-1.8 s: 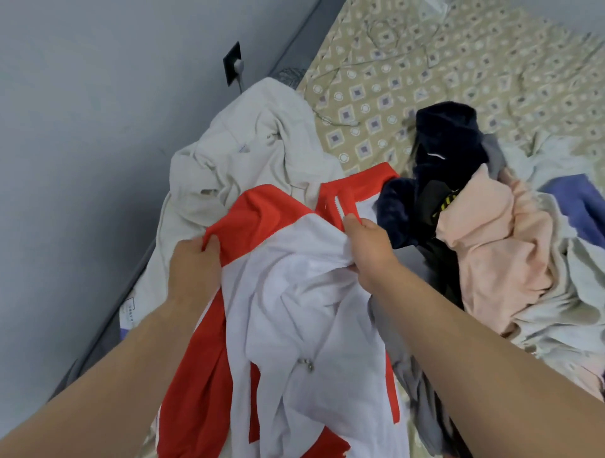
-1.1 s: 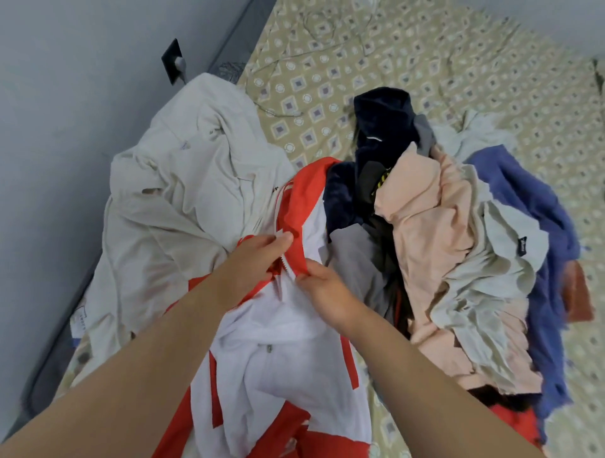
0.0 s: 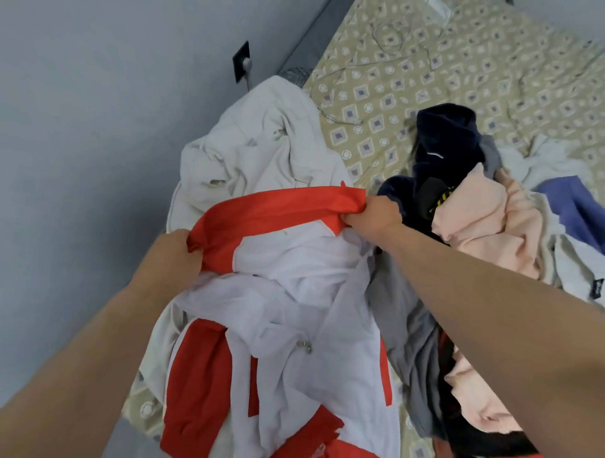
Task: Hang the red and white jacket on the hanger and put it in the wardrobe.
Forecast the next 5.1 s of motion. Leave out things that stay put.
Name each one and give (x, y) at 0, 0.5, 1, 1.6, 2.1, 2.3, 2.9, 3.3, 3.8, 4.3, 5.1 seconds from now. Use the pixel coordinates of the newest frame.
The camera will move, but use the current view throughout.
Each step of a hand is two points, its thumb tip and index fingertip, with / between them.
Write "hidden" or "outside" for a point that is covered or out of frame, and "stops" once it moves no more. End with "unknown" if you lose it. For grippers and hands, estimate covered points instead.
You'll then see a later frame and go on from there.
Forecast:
red and white jacket: (288, 316) (303, 304) hidden hidden hidden hidden hidden hidden hidden hidden hidden
left hand: (195, 247)/(195, 253) (220, 129)/(241, 125) unknown
right hand: (346, 214)/(354, 217) (382, 161)/(388, 119) unknown

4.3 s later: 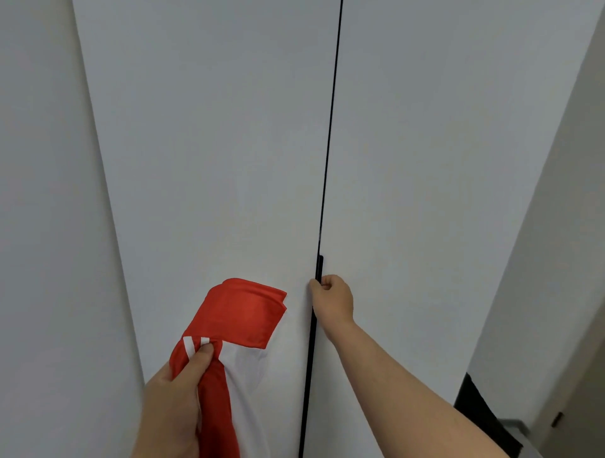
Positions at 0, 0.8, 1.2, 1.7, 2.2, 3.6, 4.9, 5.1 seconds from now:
red and white jacket: (227, 382) (304, 450) outside outside outside (266, 437) outside outside
white wardrobe door with black handle: (435, 227) (547, 280) outside outside hidden hidden hidden hidden
plain white wardrobe door: (217, 217) (217, 217) (217, 217) (217, 217) (217, 217) (222, 241) (108, 230) (85, 230)
left hand: (209, 341)/(202, 344) (287, 391)/(283, 383) (377, 417)/(366, 399) (416, 429)/(396, 406) (367, 410)/(358, 396) (247, 379)/(250, 379) outside outside
right hand: (315, 282)/(316, 288) (429, 403)/(455, 391) outside outside outside (311, 257)/(308, 266) outside outside

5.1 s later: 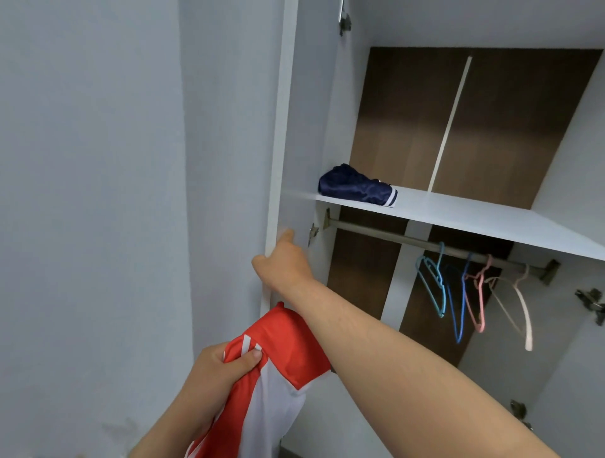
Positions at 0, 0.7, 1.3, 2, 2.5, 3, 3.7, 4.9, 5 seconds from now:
red and white jacket: (265, 392) (262, 387) (408, 377) (501, 396) (411, 339) (395, 312) (389, 310) (508, 396) (558, 443)
light blue plastic hanger: (433, 280) (433, 280) (433, 280) (433, 280) (433, 280) (433, 280) (429, 276) (555, 371) outside
plain white wardrobe door: (295, 194) (286, 198) (310, 296) (310, 296) (310, 296) (310, 296) (310, 296) hidden hidden
left hand: (260, 350)/(262, 360) (253, 349)/(256, 351) (399, 309)/(402, 312) (501, 367)/(485, 351) (411, 313)/(405, 313) (395, 290)/(394, 291) (390, 279)/(388, 280) (537, 385)/(548, 373) (590, 430)/outside
right hand: (261, 259)/(291, 228) (255, 259)/(274, 237) (436, 351)/(422, 342) (492, 334)/(485, 335) (436, 314)/(429, 310) (443, 276)/(445, 276) (434, 267)/(433, 269) (534, 369)/(532, 366) (595, 418)/(590, 416)

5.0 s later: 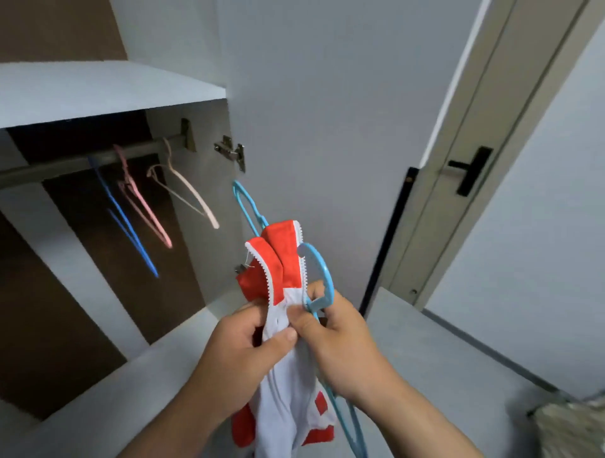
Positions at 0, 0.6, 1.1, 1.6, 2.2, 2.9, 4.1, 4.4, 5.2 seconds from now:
red and white jacket: (284, 378) outside hidden hidden hidden hidden hidden hidden hidden
light blue plastic hanger: (312, 312) outside hidden hidden hidden hidden hidden hidden hidden
left hand: (294, 328)/(301, 303) outside outside unknown
right hand: (289, 304)/(287, 316) outside unknown

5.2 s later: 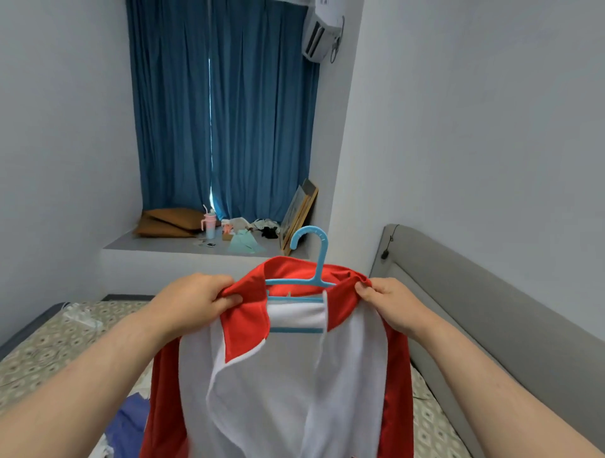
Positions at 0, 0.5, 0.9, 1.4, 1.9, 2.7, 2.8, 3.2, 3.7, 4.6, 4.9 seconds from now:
red and white jacket: (282, 373) (279, 381) (289, 378) (294, 372) (291, 390) outside outside outside outside outside outside
light blue plastic hanger: (307, 291) (313, 299) (322, 282) (326, 275) (325, 294) (450, 414) (434, 409) (365, 431) (329, 430) (308, 403) (309, 403)
left hand: (241, 293)/(227, 297) (249, 294)/(230, 301) (215, 266)/(222, 296) (239, 278)/(227, 280) (256, 285)/(235, 297) (345, 392)/(308, 418) (341, 397)/(308, 418) (303, 434)/(290, 438) (290, 433)/(281, 444) (289, 401)/(275, 415) (285, 398)/(274, 407)
right hand: (352, 286)/(355, 302) (337, 305)/(351, 317) (349, 286)/(359, 301) (353, 280)/(365, 294) (367, 300)/(378, 311) (519, 424)/(547, 441) (494, 421)/(533, 443) (404, 443)/(418, 450) (352, 429)/(357, 437) (328, 399)/(332, 410) (326, 403)/(333, 405)

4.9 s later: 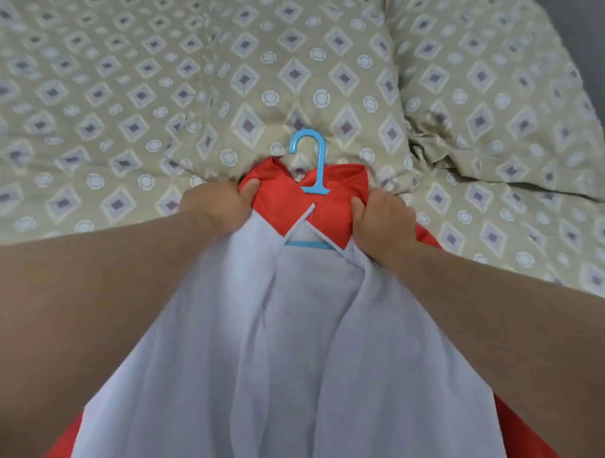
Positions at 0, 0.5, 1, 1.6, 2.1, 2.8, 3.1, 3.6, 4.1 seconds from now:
red and white jacket: (298, 340) (293, 448) outside (289, 454) outside (301, 410) (296, 393) (303, 377) (301, 353)
left hand: (254, 179)/(231, 195) outside outside outside outside (312, 394)/(243, 335) (309, 397)/(245, 337) (304, 288)/(248, 254) (311, 312)/(255, 268)
right hand: (359, 197)/(374, 199) outside outside outside (326, 410)/(328, 439) (322, 339)/(316, 348) (321, 284)/(316, 296) (324, 270)/(317, 276) (332, 214)/(325, 221)

